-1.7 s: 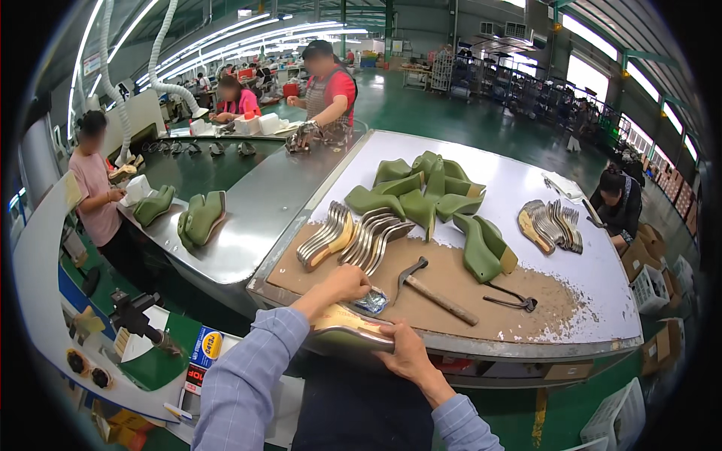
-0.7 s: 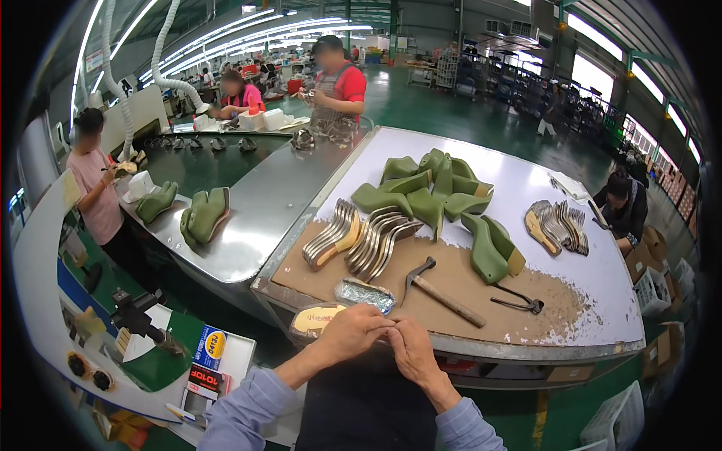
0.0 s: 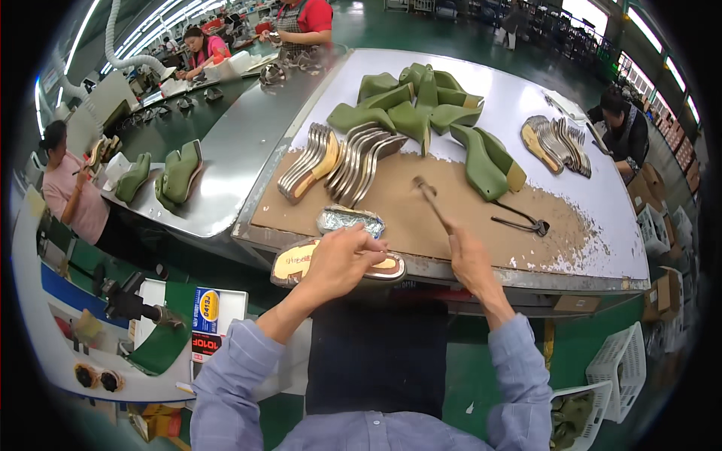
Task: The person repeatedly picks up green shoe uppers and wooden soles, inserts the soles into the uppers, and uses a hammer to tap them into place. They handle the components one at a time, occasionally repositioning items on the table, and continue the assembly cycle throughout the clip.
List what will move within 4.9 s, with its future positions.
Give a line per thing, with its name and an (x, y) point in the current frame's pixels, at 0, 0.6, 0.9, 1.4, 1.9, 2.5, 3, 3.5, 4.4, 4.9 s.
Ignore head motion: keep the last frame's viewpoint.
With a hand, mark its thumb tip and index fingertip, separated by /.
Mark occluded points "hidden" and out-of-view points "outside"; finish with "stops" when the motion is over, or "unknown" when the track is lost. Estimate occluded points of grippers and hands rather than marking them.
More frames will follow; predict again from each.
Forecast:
cobbler's hammer with wooden handle: (434, 206) (452, 245) (459, 241) (477, 253) (487, 259) (541, 208) (615, 145) (463, 219) (473, 239) (482, 252)
green shoe last with insole attached: (337, 265) (340, 265) (341, 265) (340, 266) (343, 266) (340, 269) (341, 269) (338, 268) (228, 169) (229, 171)
left hand: (377, 253)/(371, 249) (385, 258)/(382, 254) (389, 262)/(384, 257) (384, 265)/(378, 256) (371, 284)/(366, 250) (374, 283)/(365, 253) (376, 283)/(363, 253) (373, 291)/(370, 255) (226, 202)/(215, 191) (371, 189)/(366, 179)
right hand: (453, 237)/(450, 214) (467, 301)/(469, 271) (471, 304)/(473, 273) (489, 313)/(493, 284) (488, 320)/(498, 290) (517, 299)/(527, 263) (542, 262)/(558, 212) (486, 265)/(483, 238) (489, 223)/(503, 202) (522, 185)/(526, 184)

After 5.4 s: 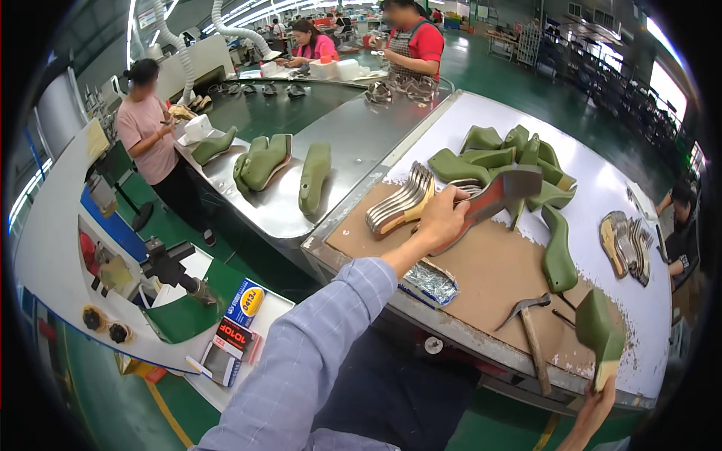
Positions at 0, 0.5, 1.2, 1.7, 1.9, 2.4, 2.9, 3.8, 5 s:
cobbler's hammer with wooden handle: (532, 341) (532, 341) (532, 341) (532, 341) (532, 341) (532, 341) (532, 341) (541, 332) (564, 375)
green shoe last: (599, 329) (495, 424) (404, 386) (406, 326) (397, 334) (411, 335) (401, 326) (407, 328) (408, 329)
yellow and orange insole: (485, 205) (496, 392) (442, 340) (407, 306) (400, 322) (413, 321) (403, 314) (411, 319) (415, 323)
left hand: (468, 202)/(465, 198) (475, 377)/(492, 340) (402, 356)/(435, 351) (363, 278)/(357, 262) (355, 293)/(355, 275) (439, 278)/(436, 272) (459, 292)/(464, 286) (452, 327)/(448, 323) (422, 349)/(437, 317)
right hand: (616, 378)/(609, 369) (541, 424)/(524, 422) (424, 427)/(426, 396) (443, 345)/(460, 317) (434, 349)/(446, 317) (436, 348)/(450, 318) (439, 347)/(450, 318) (537, 357)/(542, 337) (523, 416)/(548, 387)

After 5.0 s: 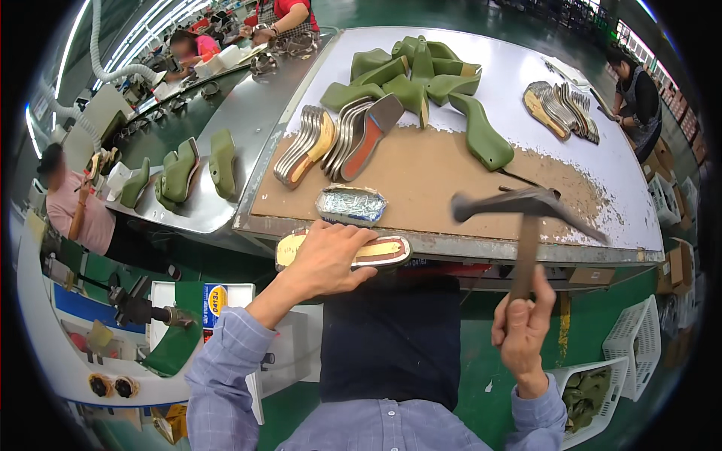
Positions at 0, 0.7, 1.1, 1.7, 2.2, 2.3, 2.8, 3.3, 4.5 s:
cobbler's hammer with wooden handle: (528, 242) (525, 195) (457, 229) (529, 277) (502, 262) (480, 235) (422, 206) (419, 241) (470, 198)
green shoe last with insole attached: (222, 165) (222, 165) (222, 165) (219, 158) (211, 181) (225, 170) (278, 140) (274, 167) (189, 185)
left hand: (371, 273)/(370, 236) (371, 273)/(368, 241) (373, 273)/(366, 242) (242, 179)/(225, 154) (213, 167)/(217, 171) (217, 157)/(236, 164) (262, 126)/(288, 122) (274, 151)/(285, 142) (191, 195)/(174, 189)
right hand: (506, 302)/(519, 262) (518, 280)/(535, 236) (470, 284)/(480, 247) (522, 315)/(537, 289) (490, 308)/(506, 281) (463, 289)/(485, 257) (423, 273)/(454, 239) (406, 283)/(432, 254) (382, 273)/(376, 233)

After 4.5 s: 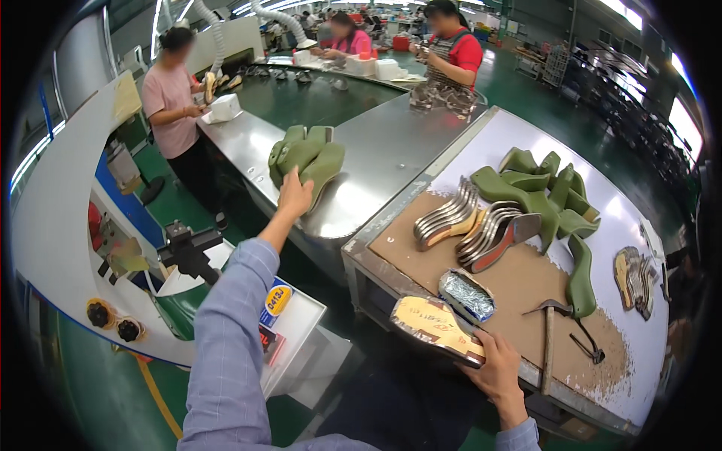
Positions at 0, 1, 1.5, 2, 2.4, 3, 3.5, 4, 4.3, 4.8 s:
green shoe last with insole attached: (322, 173) (323, 169) (323, 169) (323, 169) (331, 162) (308, 154) stops
green shoe last: (438, 341) (346, 190) (336, 194) (336, 194) (347, 185) (324, 165) stops
yellow and orange insole: (438, 328) (358, 208) (349, 211) (349, 211) (357, 202) (346, 175) hidden hidden hidden hidden
yellow and orange insole: hidden hidden hidden hidden hidden (445, 213) (462, 204) (431, 194) (416, 178) (469, 253)
stack of yellow insoles: (449, 216) (449, 216) (449, 216) (449, 216) (449, 216) (449, 216) (469, 212) (440, 209) (424, 211) (424, 211)
left hand: (317, 183)/(301, 164) (343, 196)/(327, 185) (307, 167)/(282, 150) (284, 155)/(262, 145) (345, 208)/(329, 175) (437, 211)/(422, 195) (454, 234)/(448, 208) (426, 210)/(414, 198) (432, 197)/(423, 191) (468, 258)/(477, 252)
right hand: (462, 365)/(482, 333) (531, 348)/(543, 336) (535, 355)/(544, 344) (534, 358)/(543, 346) (534, 357)/(542, 346) (528, 351)/(536, 345) (522, 344)/(531, 339) (511, 345)/(524, 338) (514, 346)/(526, 339) (544, 262)/(569, 252)

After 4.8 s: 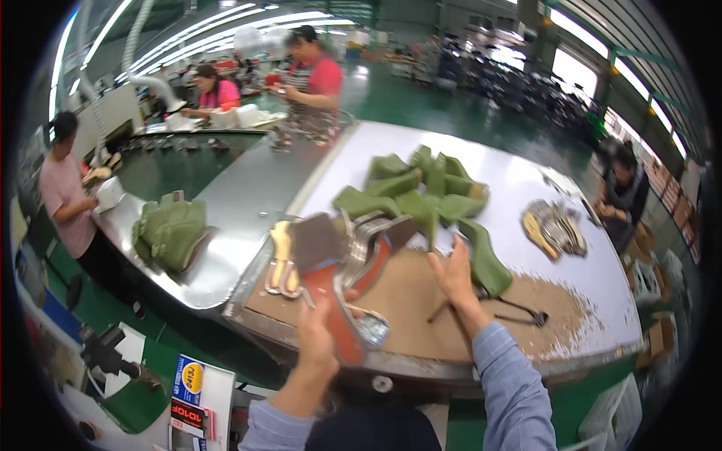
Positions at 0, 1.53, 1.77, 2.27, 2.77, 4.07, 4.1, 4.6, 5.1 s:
cobbler's hammer with wooden handle: (460, 319) (460, 319) (460, 319) (460, 319) (460, 319) (460, 319) (460, 319) (468, 325) (474, 346)
green shoe last: (422, 214) (372, 346) (363, 350) (334, 378) (341, 378) (340, 370) stops
yellow and orange insole: (326, 288) (390, 301) (352, 326) (332, 362) (338, 363) (341, 356) (341, 357) (345, 361) (345, 361)
left hand: (324, 293)/(335, 283) (341, 323)/(358, 301) (292, 313)/(306, 285) (279, 338)/(286, 331) (288, 339)/(294, 345) (384, 324)/(384, 315) (386, 334)/(386, 325) (389, 369)/(389, 365) (390, 372)/(388, 368)
right hand: (430, 259)/(455, 237) (396, 427)/(396, 375) (404, 381)/(418, 340) (380, 389)/(386, 353) (388, 389)/(390, 357) (380, 388)/(389, 358) (380, 388)/(390, 358) (466, 362)/(474, 337) (483, 393)/(492, 364)

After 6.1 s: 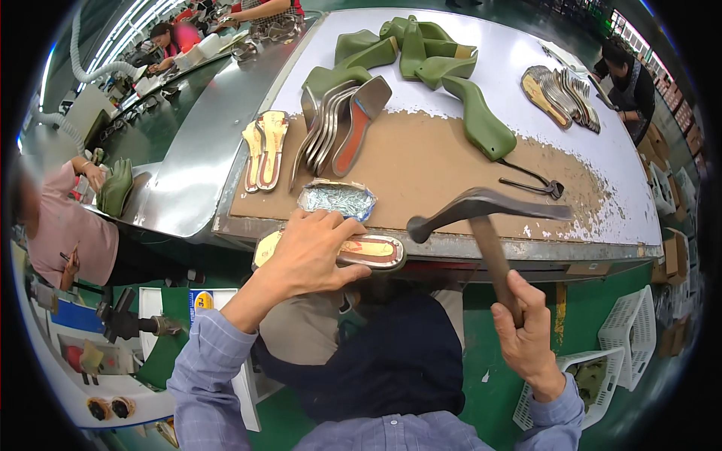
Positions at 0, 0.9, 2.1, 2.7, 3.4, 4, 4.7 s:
cobbler's hammer with wooden handle: (489, 242) (592, 204) (478, 221) (479, 220) (479, 220) (475, 238) (483, 245)
left hand: (365, 272)/(357, 233) (370, 269)/(362, 232) (340, 191)/(339, 185) (368, 235)/(372, 225) (375, 246)/(374, 242) (384, 252)/(378, 248) (362, 272)/(353, 235)
right hand: (492, 311)/(506, 277) (550, 292)/(582, 253) (499, 257)/(499, 235) (500, 256)/(500, 234) (501, 256)/(500, 233) (488, 298)/(489, 259) (493, 303)/(502, 268)

